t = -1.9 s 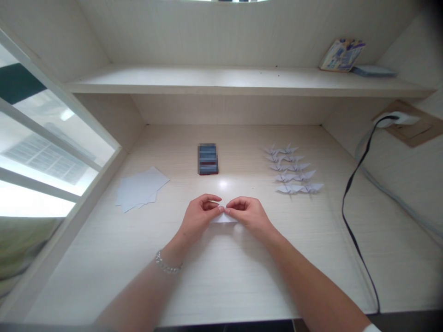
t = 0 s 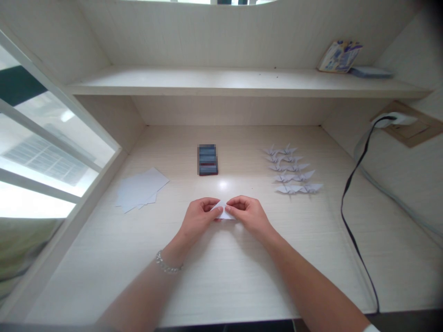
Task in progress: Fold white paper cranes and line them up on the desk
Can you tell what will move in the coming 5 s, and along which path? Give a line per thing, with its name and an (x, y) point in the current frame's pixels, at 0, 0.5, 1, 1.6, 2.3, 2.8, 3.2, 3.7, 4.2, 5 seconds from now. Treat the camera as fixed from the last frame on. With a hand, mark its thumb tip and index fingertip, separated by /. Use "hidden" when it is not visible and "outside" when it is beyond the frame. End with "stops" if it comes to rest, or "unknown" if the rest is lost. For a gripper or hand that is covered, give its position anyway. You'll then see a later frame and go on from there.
folded white paper: (224, 212) (222, 209) (221, 206) (220, 203) (219, 213) (219, 213) (217, 214) (215, 206) (217, 209) (217, 209)
left hand: (225, 208)/(223, 204) (223, 208)/(220, 201) (221, 204)/(217, 198) (219, 203)/(215, 196) (222, 207)/(223, 210) (221, 206)/(221, 211) (220, 203)/(221, 211) (213, 197)/(215, 203) (215, 198)/(217, 205) (216, 198)/(217, 206)
right hand: (227, 209)/(227, 207) (226, 209)/(228, 208) (230, 206)/(229, 204) (228, 212)/(227, 205) (228, 211)/(224, 214) (227, 211)/(226, 218) (226, 211)/(225, 217) (232, 206)/(228, 203) (228, 208)/(226, 218) (227, 209)/(227, 218)

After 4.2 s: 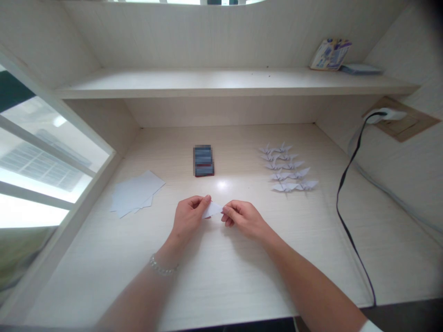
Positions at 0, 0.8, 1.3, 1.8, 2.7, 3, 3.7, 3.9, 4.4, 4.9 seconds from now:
folded white paper: (213, 210) (213, 210) (215, 215) (215, 214) (207, 208) (213, 211) (212, 209) (213, 210) (218, 217) (214, 212)
left hand: (211, 199)/(213, 206) (212, 199)/(213, 207) (216, 204)/(217, 212) (217, 205)/(218, 208) (206, 198)/(205, 201) (211, 202)/(213, 204) (209, 199)/(210, 201) (212, 201)/(213, 204) (219, 207)/(220, 210) (210, 202)/(210, 204)
right hand: (223, 208)/(222, 218) (223, 210)/(223, 219) (221, 211)/(224, 219) (224, 210)/(224, 216) (228, 206)/(229, 213) (225, 209)/(224, 215) (226, 207)/(226, 212) (227, 208)/(226, 215) (225, 209)/(222, 213) (232, 215)/(230, 218)

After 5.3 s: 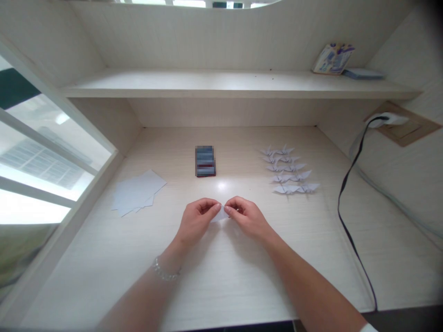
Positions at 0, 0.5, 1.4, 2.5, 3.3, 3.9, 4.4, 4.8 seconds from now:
folded white paper: (221, 214) (226, 221) (220, 216) (218, 214) (217, 213) (217, 216) stops

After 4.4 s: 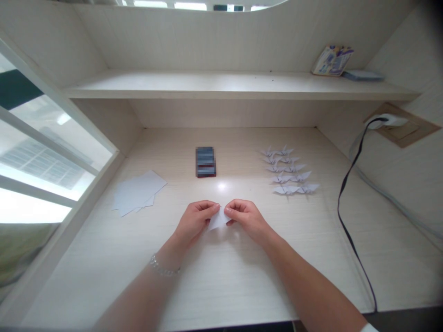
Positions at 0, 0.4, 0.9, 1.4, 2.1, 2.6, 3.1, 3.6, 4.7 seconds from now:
folded white paper: (219, 219) (220, 217) (218, 217) (222, 218) (217, 213) (215, 209) (217, 208) (218, 207) (221, 216)
left hand: (220, 207)/(222, 210) (220, 209)/(220, 211) (220, 206)/(220, 211) (220, 207)/(220, 211) (215, 203)/(214, 206) (211, 201)/(212, 202) (213, 201)/(213, 203) (212, 199)/(212, 202) (220, 208)/(219, 211)
right hand: (225, 211)/(226, 215) (226, 208)/(226, 212) (224, 210)/(224, 213) (228, 216)/(226, 217) (228, 208)/(227, 211) (232, 205)/(228, 209) (231, 204)/(229, 217) (239, 195)/(232, 205) (229, 207)/(229, 219)

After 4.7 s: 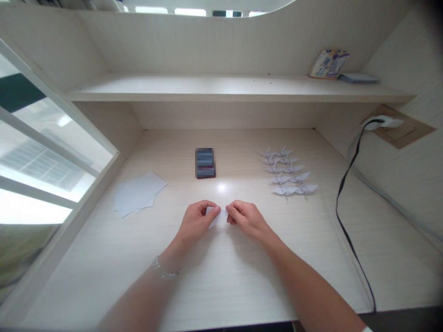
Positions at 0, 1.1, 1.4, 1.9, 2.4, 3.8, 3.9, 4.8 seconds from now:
folded white paper: (221, 217) (220, 214) (222, 222) (219, 214) (224, 225) (223, 200) (222, 201) (220, 197)
left hand: (220, 209)/(219, 211) (216, 209)/(216, 212) (221, 214)/(221, 218) (216, 207)/(215, 208) (219, 216)/(222, 218) (222, 209)/(224, 210) (224, 211)/(226, 212) (220, 203)/(215, 197)
right hand: (228, 208)/(229, 219) (233, 208)/(229, 213) (232, 219)/(229, 223) (233, 209)/(231, 211) (232, 207)/(231, 212) (227, 208)/(224, 208) (229, 207)/(226, 208) (222, 207)/(222, 202)

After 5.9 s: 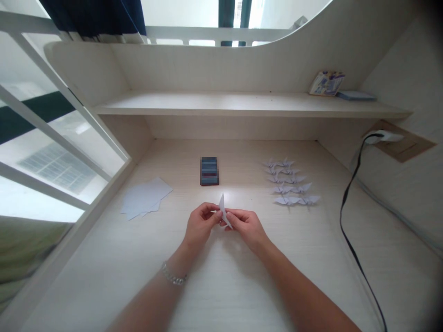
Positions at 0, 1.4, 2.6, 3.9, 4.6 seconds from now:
folded white paper: (224, 211) (224, 211) (228, 215) (232, 224) (229, 224)

